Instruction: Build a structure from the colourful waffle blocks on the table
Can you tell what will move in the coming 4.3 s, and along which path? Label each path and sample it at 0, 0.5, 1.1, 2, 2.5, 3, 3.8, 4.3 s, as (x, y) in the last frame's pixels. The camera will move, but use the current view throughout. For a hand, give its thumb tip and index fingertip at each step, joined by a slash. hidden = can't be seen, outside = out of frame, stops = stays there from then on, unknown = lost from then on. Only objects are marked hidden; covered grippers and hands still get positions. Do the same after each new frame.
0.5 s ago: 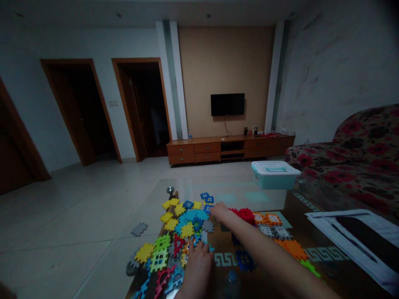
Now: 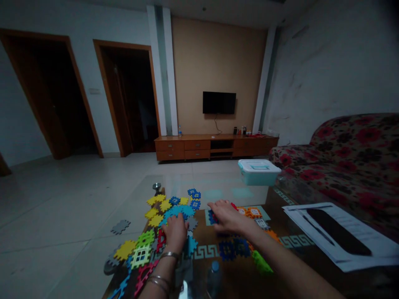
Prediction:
dark blue waffle block: (213, 217) (239, 248) hidden hidden hidden hidden hidden hidden
dark blue waffle block: (195, 204) (195, 204) (195, 204) (192, 205) (243, 225) (238, 242) hidden hidden
dark blue waffle block: (175, 201) (175, 201) (175, 201) (177, 199) (228, 243) (229, 244) (228, 248) (228, 248)
dark blue waffle block: (185, 218) (210, 224) (225, 241) hidden hidden hidden hidden hidden
left hand: (185, 224)/(182, 221) (209, 229)/(210, 223) (222, 246)/(224, 235) (175, 203)/(177, 195) (224, 258)/(233, 243) (228, 256)/(233, 248) (190, 193)/(197, 190) (188, 198)/(186, 193)
right hand: (216, 228)/(208, 210) (247, 251)/(236, 235) (237, 246)/(230, 235) (190, 205)/(192, 199) (246, 222)/(242, 222) (243, 235)/(237, 233) (200, 202)/(196, 198) (203, 193)/(199, 193)

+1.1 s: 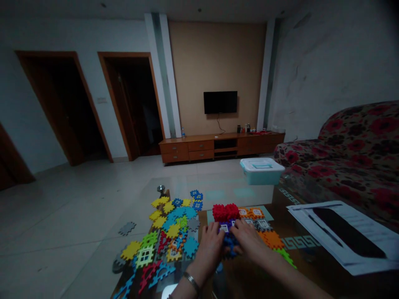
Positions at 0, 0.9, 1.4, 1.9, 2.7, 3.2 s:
dark blue waffle block: (198, 205) (193, 206) (243, 226) (240, 243) hidden hidden
dark blue waffle block: (178, 202) (179, 201) (228, 244) (230, 245) (229, 248) (229, 248)
left hand: (223, 247)/(224, 236) (177, 205)/(178, 197) (224, 259)/(233, 244) (228, 257)/(233, 249) (192, 195)/(199, 192) (190, 199)/(188, 195)
right hand: (237, 247)/(231, 235) (191, 207)/(192, 200) (246, 223)/(242, 223) (244, 236)/(238, 233) (202, 203)/(198, 199) (203, 195)/(200, 195)

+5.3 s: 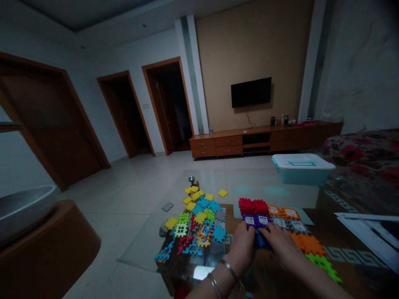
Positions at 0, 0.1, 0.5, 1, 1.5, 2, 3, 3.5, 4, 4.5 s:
dark blue waffle block: (262, 238) (262, 238) (252, 238) (270, 237) (270, 237) (270, 237) (270, 237) (270, 237) (270, 237) hidden
light blue waffle block: hidden hidden hidden hidden (215, 208) (209, 204) (272, 267) (275, 263) (275, 263) hidden
light blue waffle block: (219, 233) (219, 233) (219, 233) (219, 233) (219, 233) (219, 233) (219, 233) (209, 232) (224, 228) (273, 260)
light blue waffle block: hidden hidden hidden hidden hidden hidden hidden hidden (210, 219) (251, 258)
lime green block with white window: (181, 229) (181, 229) (181, 229) (180, 223) (180, 218) (178, 220) hidden hidden hidden hidden
left hand: (257, 248)/(259, 234) (258, 251)/(258, 233) (239, 240)/(237, 226) (180, 247)/(180, 232) (191, 227)/(194, 218) (199, 214)/(199, 211) (194, 208)/(196, 202) (191, 204)/(194, 201) (205, 215)/(208, 212) (243, 260)/(250, 248)
right hand: (277, 248)/(258, 233) (277, 248)/(258, 232) (257, 238)/(246, 232) (224, 245)/(219, 236) (211, 235)/(208, 228) (208, 212)/(211, 203) (282, 266)/(264, 254) (209, 243)/(210, 228) (227, 231)/(222, 228) (277, 259)/(264, 245)

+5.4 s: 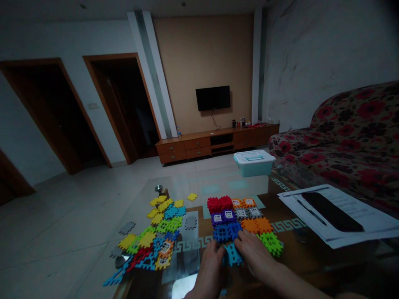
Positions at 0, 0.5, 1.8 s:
light blue waffle block: (171, 213) (170, 213) (195, 207)
left hand: (224, 270)/(232, 258) (179, 216)/(178, 209) (170, 220)/(172, 217)
right hand: (242, 255)/(236, 251) (214, 254)/(205, 245) (201, 206)/(200, 210)

